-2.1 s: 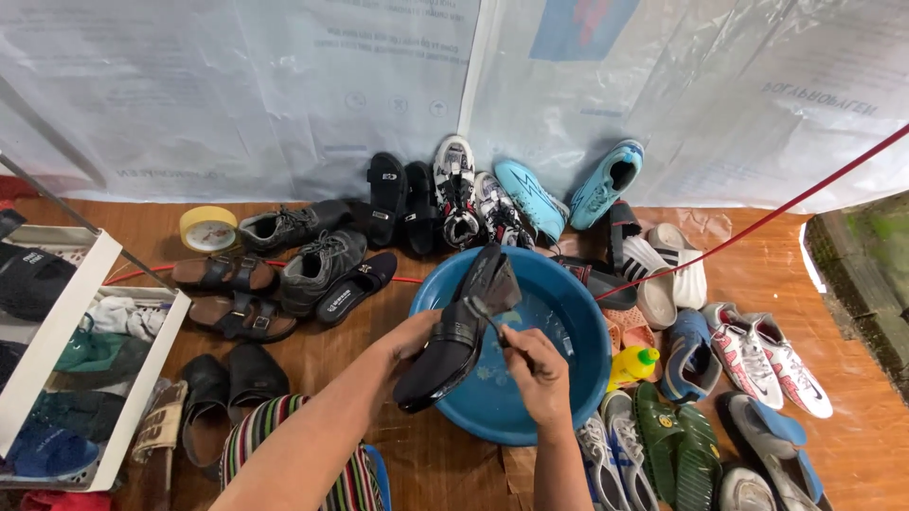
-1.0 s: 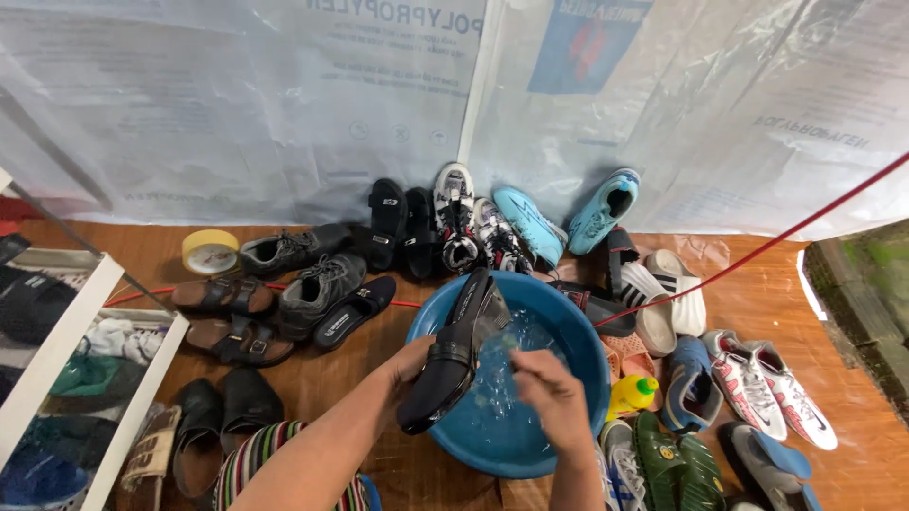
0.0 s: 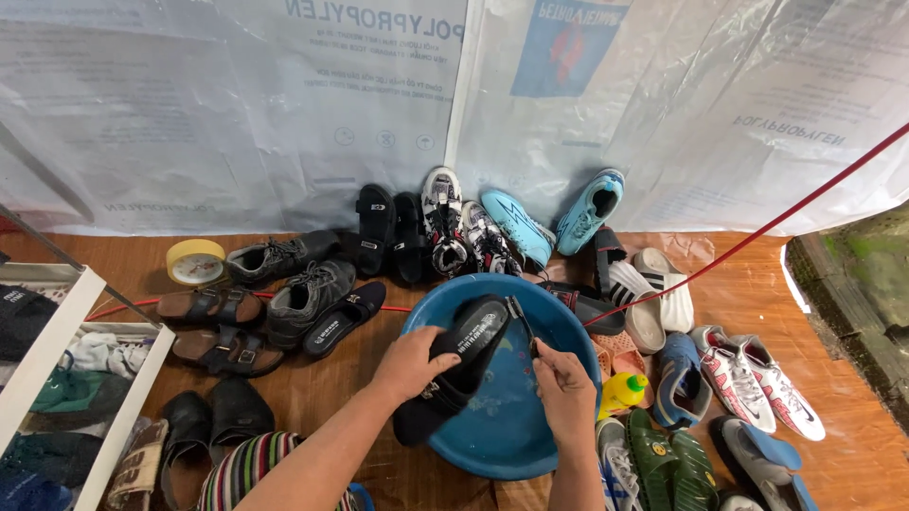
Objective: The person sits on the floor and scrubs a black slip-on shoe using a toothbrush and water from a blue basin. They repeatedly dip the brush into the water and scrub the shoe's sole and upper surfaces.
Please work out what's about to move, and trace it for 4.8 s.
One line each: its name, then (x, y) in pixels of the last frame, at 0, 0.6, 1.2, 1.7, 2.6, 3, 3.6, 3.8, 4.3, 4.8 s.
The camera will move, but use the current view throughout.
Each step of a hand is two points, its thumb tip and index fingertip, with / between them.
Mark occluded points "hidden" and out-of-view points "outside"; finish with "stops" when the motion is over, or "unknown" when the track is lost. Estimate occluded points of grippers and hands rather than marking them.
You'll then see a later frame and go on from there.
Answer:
black slip-on shoe: (453, 366) (439, 320) (445, 372) (448, 367) (451, 356) (442, 348) (448, 329) (457, 318) (440, 325) (446, 330)
dark toothbrush: (527, 331) (527, 332) (489, 368) (524, 350) (481, 369) (497, 363) (479, 360) (482, 371) (495, 428) (538, 333)
left hand: (452, 361)/(443, 338) (427, 342)/(424, 311) (435, 359)/(444, 345) (431, 360)/(448, 342) (444, 322)/(454, 326) (456, 322)/(450, 317) (463, 344)/(435, 332) (474, 344)/(448, 316) (421, 311)/(435, 295) (438, 297)/(440, 300)
right hand: (538, 363)/(536, 346) (538, 364)/(540, 344) (500, 385)/(491, 364) (532, 367)/(531, 347) (491, 383)/(482, 364) (518, 368)/(507, 357) (495, 358)/(493, 361) (494, 378)/(492, 368) (513, 426)/(511, 426) (583, 347)/(563, 331)

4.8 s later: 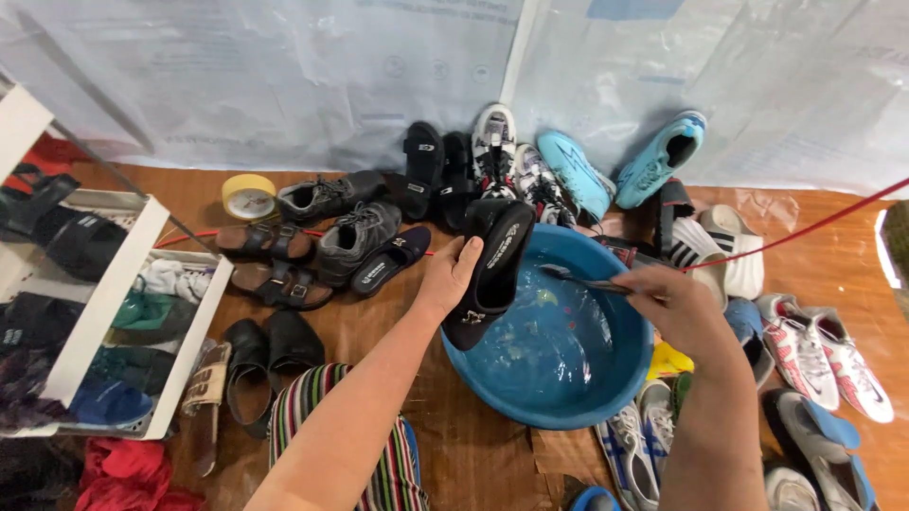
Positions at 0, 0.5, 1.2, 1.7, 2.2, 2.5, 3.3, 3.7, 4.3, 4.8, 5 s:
black slip-on shoe: (489, 275) (506, 281) (502, 274) (501, 266) (493, 282) (497, 290) (511, 306) (511, 312) (514, 318) stops
dark toothbrush: (588, 282) hidden hidden hidden (547, 247) (535, 273) (565, 301) (598, 272) (565, 294) (602, 252) (577, 278)
left hand: (483, 240)/(483, 244) (497, 245)/(502, 258) (484, 235)/(496, 248) (487, 226)/(497, 236) (466, 224)/(483, 266) (478, 217)/(498, 256) (495, 235)/(512, 283) (495, 238)/(510, 283) (500, 244)/(514, 284) (502, 246)/(515, 291) (500, 247)/(514, 295)
right hand: (638, 299)/(617, 281) (533, 294)/(537, 310) (532, 304)/(522, 300) (536, 287)/(540, 313) (591, 240)/(579, 240) (575, 263)/(542, 261) (603, 293)/(580, 295) (632, 272)/(608, 270) (596, 286)/(572, 291) (636, 265)/(617, 250) (611, 281)/(589, 275)

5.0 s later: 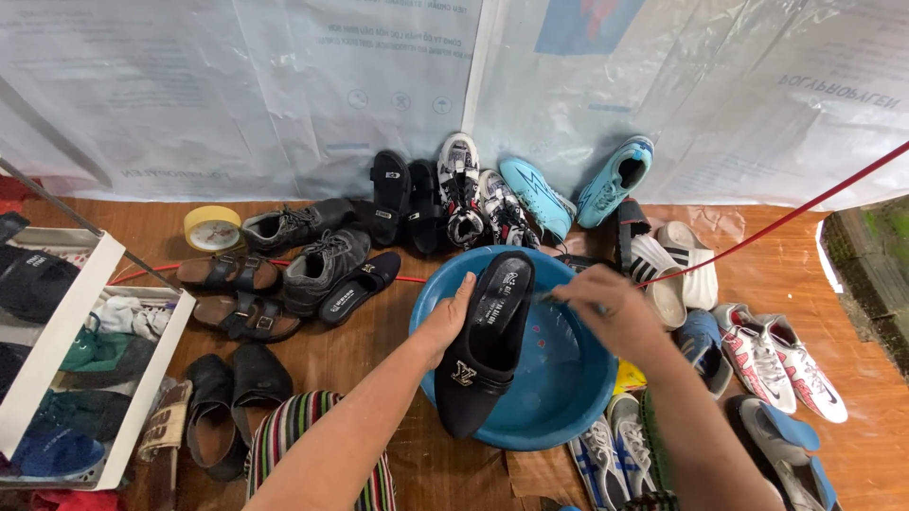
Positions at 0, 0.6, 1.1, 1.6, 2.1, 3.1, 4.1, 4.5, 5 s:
black slip-on shoe: (486, 343) (484, 343) (482, 338) (479, 333) (481, 335) (478, 313) (464, 314) (470, 310) (484, 348)
dark toothbrush: (543, 298) (542, 304) (567, 281) (529, 316) (526, 356) (522, 401) (503, 312) (513, 326) (543, 299)
left hand: (469, 270)/(484, 317) (471, 271)/(483, 313) (469, 266)/(480, 306) (474, 267)/(477, 307) (483, 273)/(480, 303) (462, 259)/(462, 276) (462, 278)/(473, 289) (456, 270)/(470, 282) (497, 304)/(501, 319)
right hand: (574, 300)/(553, 294) (570, 302)/(551, 299) (602, 290)/(584, 281) (566, 309)/(547, 312) (518, 325)/(509, 345) (545, 390)/(540, 392) (518, 351)/(512, 326) (520, 360)/(516, 333) (551, 345)/(555, 318)

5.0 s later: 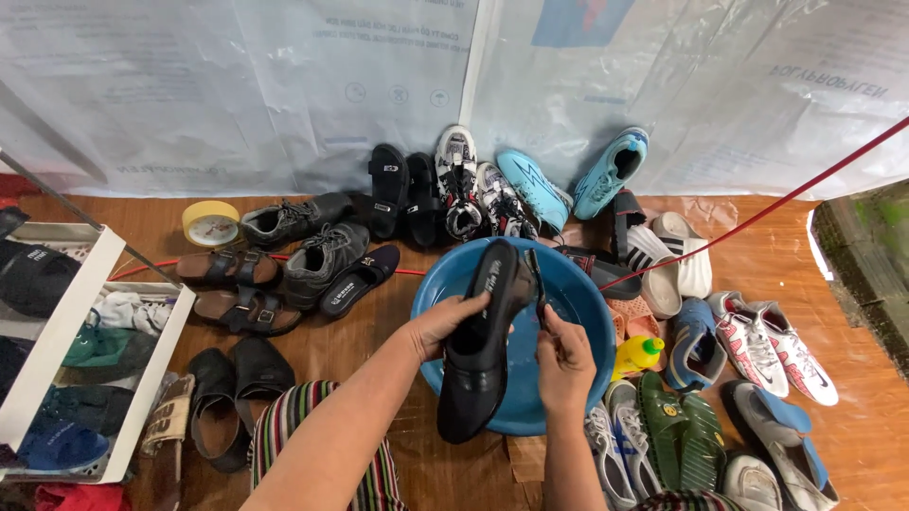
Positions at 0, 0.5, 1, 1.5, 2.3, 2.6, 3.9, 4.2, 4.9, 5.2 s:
black slip-on shoe: (481, 338) (476, 324) (474, 321) (486, 296) (474, 325) (478, 332) (468, 307) (471, 302) (472, 298) (480, 298)
dark toothbrush: (540, 288) (517, 313) (524, 298) (523, 305) (516, 309) (535, 299) (521, 299) (505, 318) (499, 298) (500, 314)
left hand: (495, 294)/(498, 309) (468, 273)/(489, 299) (465, 268)/(487, 296) (488, 291)/(473, 266) (474, 307)/(478, 282) (477, 320)/(480, 285) (467, 292)/(460, 263) (482, 281)/(467, 258) (485, 272)/(472, 250) (496, 287)/(482, 254)
right hand: (548, 334)/(551, 307) (521, 342)/(523, 317) (526, 335)/(529, 315) (545, 334)/(535, 304) (550, 329)/(529, 309) (557, 325)/(540, 304) (556, 326)/(536, 304) (539, 328)/(516, 316) (516, 294)/(515, 300) (496, 313)/(504, 323)

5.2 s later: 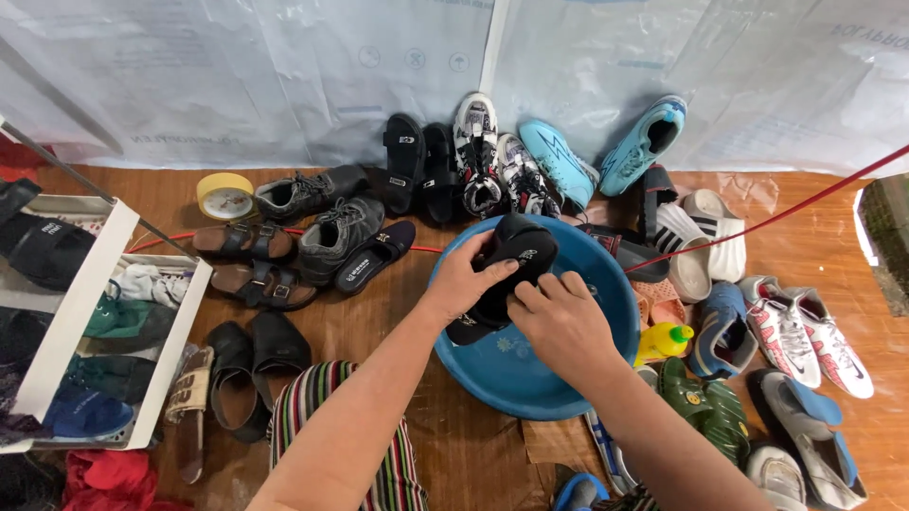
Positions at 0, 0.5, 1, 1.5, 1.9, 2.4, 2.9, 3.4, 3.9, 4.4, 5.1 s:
black slip-on shoe: (500, 278) (501, 282) (496, 329) (526, 290) (512, 276) (520, 281) (522, 293) (494, 283) (456, 258) (448, 267) (437, 251)
dark toothbrush: (522, 296) (522, 321) (522, 342) hidden hidden hidden hidden (522, 287) (596, 297) (514, 368) (493, 308)
left hand: (518, 267)/(503, 232) (521, 273)/(506, 237) (514, 262)/(494, 248) (459, 243)/(500, 205) (494, 243)/(478, 197) (510, 257)/(495, 208) (490, 245)/(500, 205) (430, 209)/(480, 208) (376, 188)/(440, 195) (373, 181)/(429, 193) (369, 187)/(409, 184)
right hand: (518, 295)/(526, 305) (503, 311)/(504, 320) (528, 335)/(512, 340) (561, 301)/(549, 282) (558, 304)/(553, 283) (561, 299)/(545, 279) (564, 297)/(541, 288) (562, 306)/(538, 292) (631, 313)/(610, 303) (535, 370)/(532, 374) (531, 353)/(514, 325)

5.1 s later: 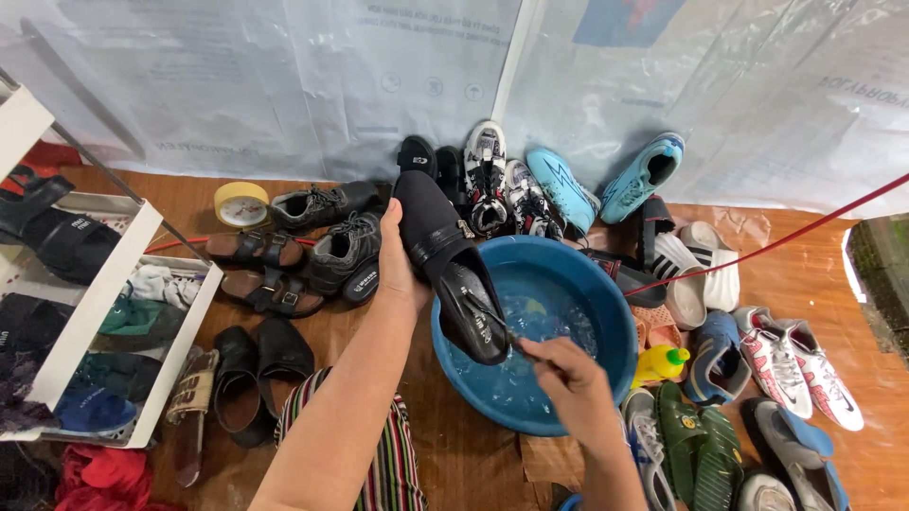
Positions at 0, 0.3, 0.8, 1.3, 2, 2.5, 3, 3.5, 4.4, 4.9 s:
black slip-on shoe: (450, 267) (462, 283) (488, 291) (485, 307) (463, 287) (458, 281) (447, 268) (457, 274) (446, 272) (441, 256)
dark toothbrush: (501, 325) (496, 330) (503, 321) (510, 312) (521, 346) (514, 327) (524, 338) (548, 309) (509, 356) (527, 362)
left hand: (391, 203)/(427, 203) (413, 217)/(452, 219) (455, 232)/(471, 235) (467, 214)/(485, 229) (424, 219)/(456, 222) (416, 214)/(444, 216) (411, 215)/(435, 218) (422, 217)/(448, 220) (429, 224)/(434, 217) (427, 218)/(423, 196)
right hand: (536, 371)/(521, 342) (508, 364)/(498, 338) (524, 318)/(517, 294) (533, 341)/(516, 316) (561, 377)/(542, 357) (545, 360)/(529, 336) (558, 369)/(541, 347) (560, 364)/(567, 332) (505, 401)/(500, 400) (533, 401)/(538, 392)

